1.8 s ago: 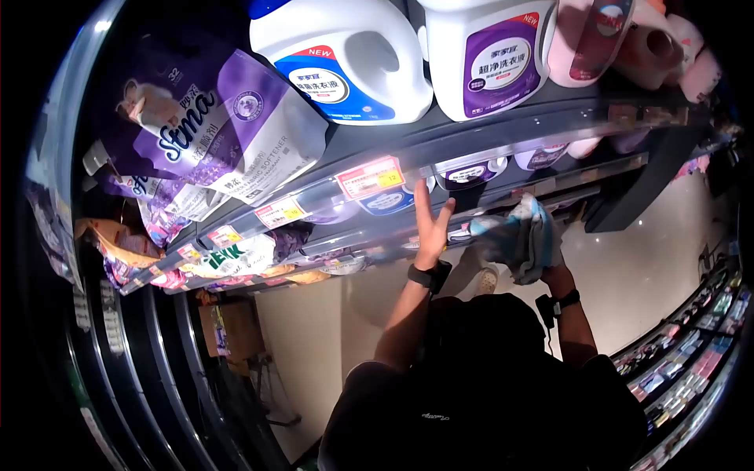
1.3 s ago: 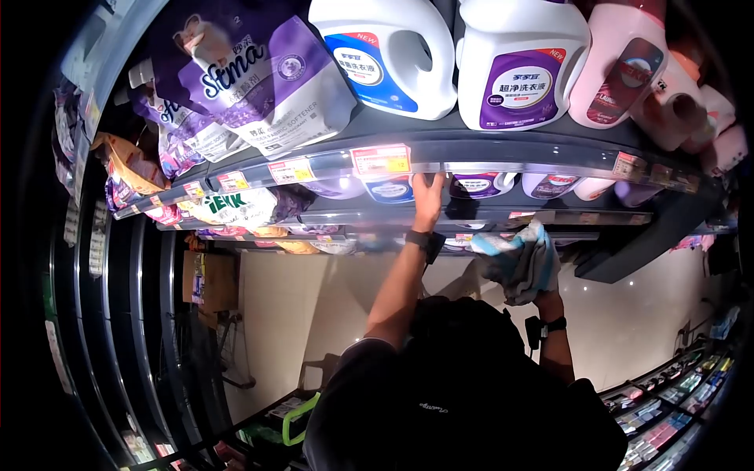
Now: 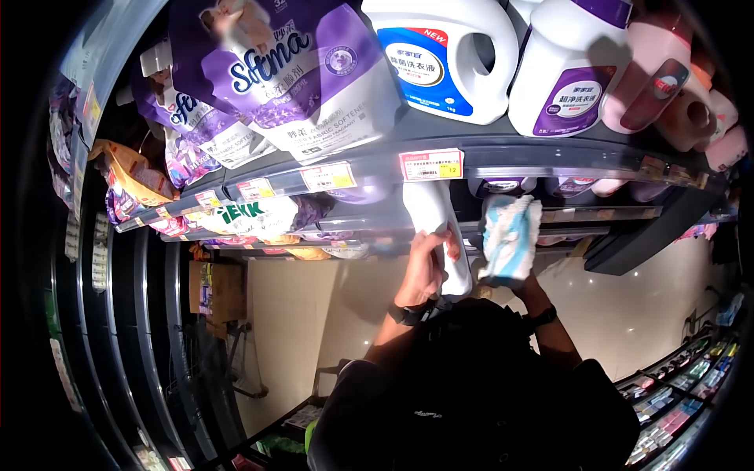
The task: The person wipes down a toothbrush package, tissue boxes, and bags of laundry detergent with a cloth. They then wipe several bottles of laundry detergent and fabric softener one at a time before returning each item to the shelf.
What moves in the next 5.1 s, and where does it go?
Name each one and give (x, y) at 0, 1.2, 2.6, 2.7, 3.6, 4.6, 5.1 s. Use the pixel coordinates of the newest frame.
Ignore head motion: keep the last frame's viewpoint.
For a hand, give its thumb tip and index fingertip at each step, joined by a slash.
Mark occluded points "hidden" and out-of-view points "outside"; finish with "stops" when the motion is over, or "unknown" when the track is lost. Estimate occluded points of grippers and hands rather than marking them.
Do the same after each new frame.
blue and white striped cloth: (510, 238) (438, 235) (514, 241) (513, 243) (482, 254) (506, 256) (492, 256)
white detergent bottle with blue cap: (436, 230) (427, 265) (456, 266) (454, 266) (450, 232) (421, 207) (433, 196)
left hand: (446, 233)/(450, 233) (438, 290)/(426, 303) (440, 314)/(439, 304) (440, 312)/(438, 304) (448, 279)/(449, 274) (429, 180)/(435, 185) (452, 167)/(459, 179)
right hand: (508, 245)/(489, 233) (439, 259)/(431, 241) (484, 255)/(495, 223) (482, 262)/(495, 227) (476, 259)/(474, 238) (528, 250)/(522, 233) (495, 235)/(494, 218)

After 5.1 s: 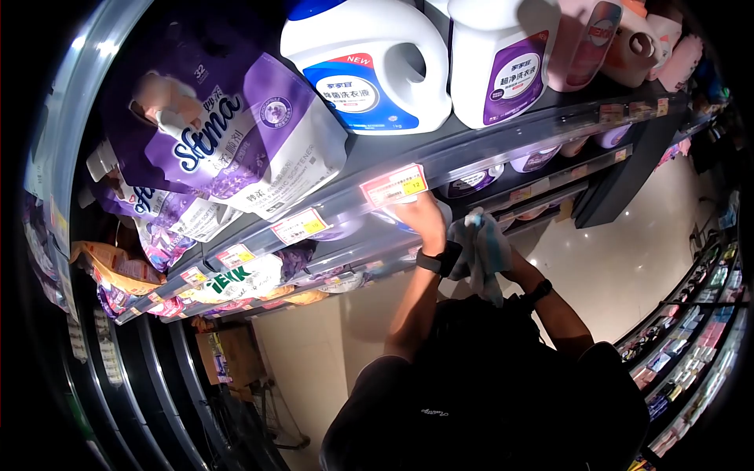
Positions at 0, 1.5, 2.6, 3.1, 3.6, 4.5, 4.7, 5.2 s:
blue and white striped cloth: (481, 251) (518, 238) (597, 218) (596, 222) (580, 214) (546, 200) (564, 200) (569, 242)
white detergent bottle with purple cap: (472, 181) (472, 181) (472, 181) (484, 177) (503, 201) (513, 251) (520, 249) (525, 236)
left hand: (416, 178)/(427, 188) (441, 207)/(426, 188) (509, 147)/(500, 148) (505, 155)/(515, 160) (510, 181)/(522, 186) (540, 259)/(536, 273) (540, 270)/(537, 287) (546, 269)/(546, 287)
right hand: (478, 230)/(472, 213) (522, 252)/(529, 232) (603, 230)/(601, 213) (601, 233)/(600, 216) (587, 223)/(586, 209) (555, 211)/(544, 192) (572, 189)/(555, 175) (555, 224)/(539, 214)

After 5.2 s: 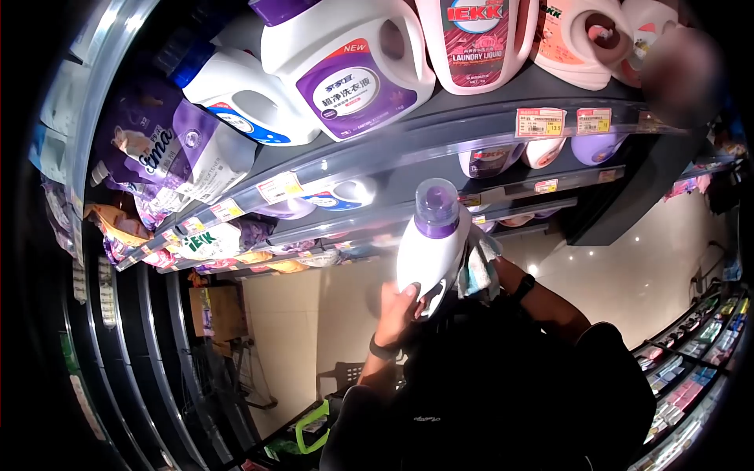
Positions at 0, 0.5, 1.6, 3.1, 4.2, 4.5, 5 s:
blue and white striped cloth: (479, 261) (453, 196) (493, 216) (460, 223) (470, 217) (460, 228) (460, 232)
white detergent bottle with purple cap: (431, 245) (453, 249) (452, 247) (445, 241) (418, 211) (406, 196) (405, 189)
left hand: (411, 284)/(421, 302) (431, 290)/(433, 301) (440, 279)/(438, 298) (431, 261)/(442, 262) (425, 222)/(434, 238) (426, 213)/(426, 214) (420, 193)/(430, 205)
right hand: (463, 239)/(451, 225) (483, 251)/(475, 231) (483, 230)/(479, 192) (460, 258)/(452, 228) (469, 238)/(460, 215) (457, 246)/(453, 220) (463, 217)/(451, 212)

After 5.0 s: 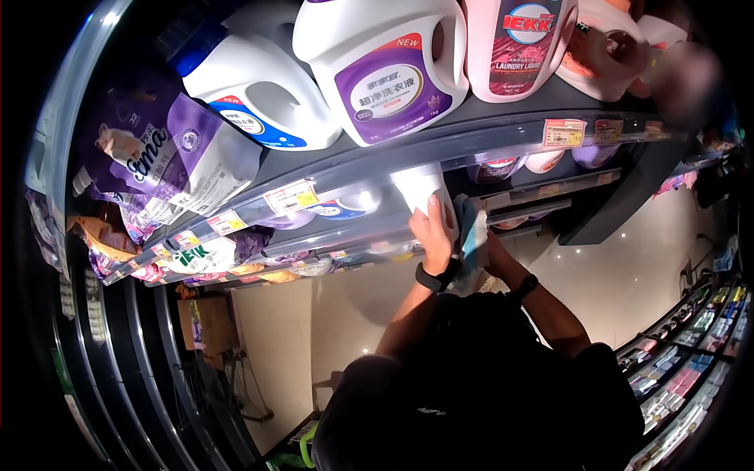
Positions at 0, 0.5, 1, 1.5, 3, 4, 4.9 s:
blue and white striped cloth: (471, 239) (460, 217) (459, 208) (480, 226) (588, 219) (531, 204) (527, 214)
white detergent bottle with purple cap: (426, 198) (413, 187) (422, 189) (415, 190) (428, 180) stops
lavender detergent bottle: (495, 170) hidden hidden hidden (511, 172) (508, 215) (517, 238)
left hand: (439, 201)/(448, 214) (417, 169)/(438, 187) (441, 172)/(441, 166) (448, 172)/(444, 167) (532, 158)/(537, 162) (506, 234)/(521, 239) (514, 275)/(520, 283)
right hand: (474, 224)/(462, 219) (462, 231)/(453, 225) (458, 201)/(449, 195) (500, 220)/(489, 211) (609, 214)/(596, 208) (527, 213)/(515, 200) (531, 200)/(508, 195)

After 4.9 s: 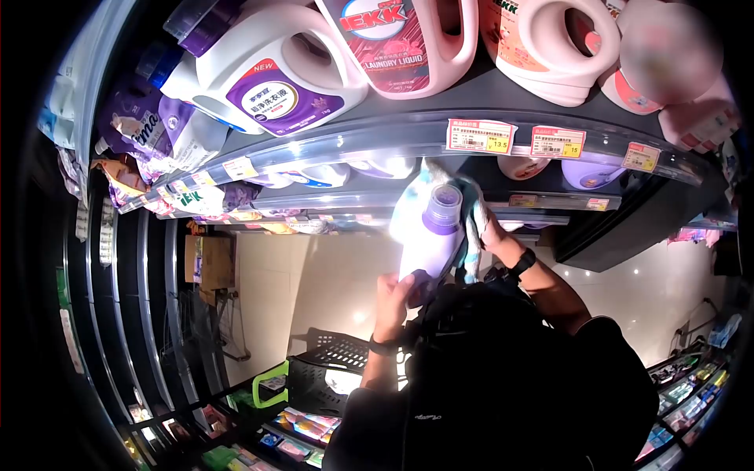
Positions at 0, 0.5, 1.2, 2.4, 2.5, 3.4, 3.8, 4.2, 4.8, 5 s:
blue and white striped cloth: (469, 218) (480, 215) (468, 261) (463, 247) (455, 253) (482, 257) (454, 230) (473, 264) (498, 261) (499, 239)
lavender detergent bottle: (434, 239) (427, 243) (436, 247) (437, 209) (434, 219) (438, 230) (434, 209) (434, 226) (455, 213) (449, 187)
left hand: (410, 275)/(424, 284) (417, 277)/(419, 290) (418, 283)/(423, 292) (413, 270)/(426, 273) (410, 270)/(419, 268) (432, 276)/(431, 265) (435, 267)/(432, 255) (428, 271)/(430, 267) (448, 241)/(451, 237) (460, 204)/(459, 210)
right hand: (473, 205)/(455, 194) (454, 258)/(452, 229) (476, 218)/(454, 207) (449, 279)/(443, 248) (441, 274)/(433, 252) (479, 238)/(469, 218) (455, 266)/(445, 240) (476, 225)/(462, 213) (498, 238)/(483, 231) (512, 224)/(498, 223)

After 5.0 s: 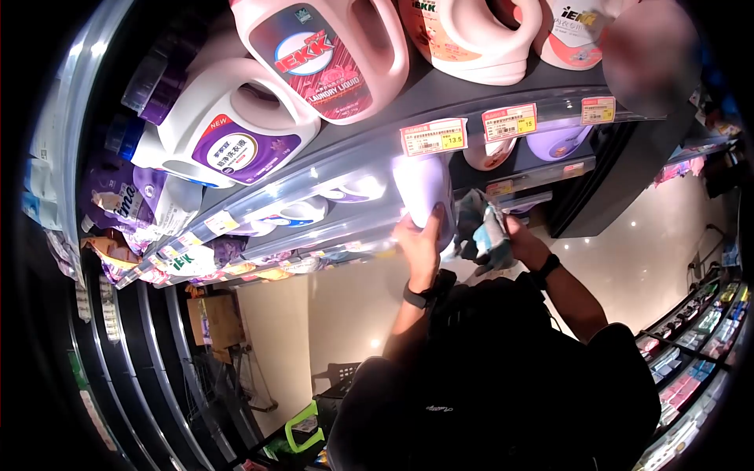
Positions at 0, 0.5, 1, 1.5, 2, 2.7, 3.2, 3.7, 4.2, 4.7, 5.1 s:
blue and white striped cloth: (484, 231) (471, 204) (466, 197) (471, 208) (466, 222) (476, 226) (512, 228) (555, 216) (606, 216) (608, 222) (603, 211)
lavender detergent bottle: (424, 194) (424, 176) (416, 179) (423, 172) stops
pink detergent bottle with orange cap: (489, 152) (489, 152) (489, 152) (489, 152) (489, 152) (489, 152) (489, 152) (489, 152) (489, 152) (493, 155) (518, 184)
left hand: (435, 207)/(437, 213) (440, 163)/(440, 167) (447, 163)/(440, 154) (445, 152)/(447, 160) (448, 148)/(451, 156) (465, 157)/(460, 160) (471, 189)/(456, 164) (517, 192)/(510, 169) (535, 133)/(525, 123) (515, 143)/(521, 152) (533, 186)/(537, 208)
right hand: (492, 213)/(479, 215) (463, 216)/(455, 182) (471, 173)/(449, 164) (467, 213)/(459, 198) (450, 188)/(445, 182) (459, 188)/(455, 182) (526, 213)/(518, 202) (568, 222)/(570, 198) (627, 206)/(611, 200) (617, 225)/(612, 208) (614, 209)/(596, 204)

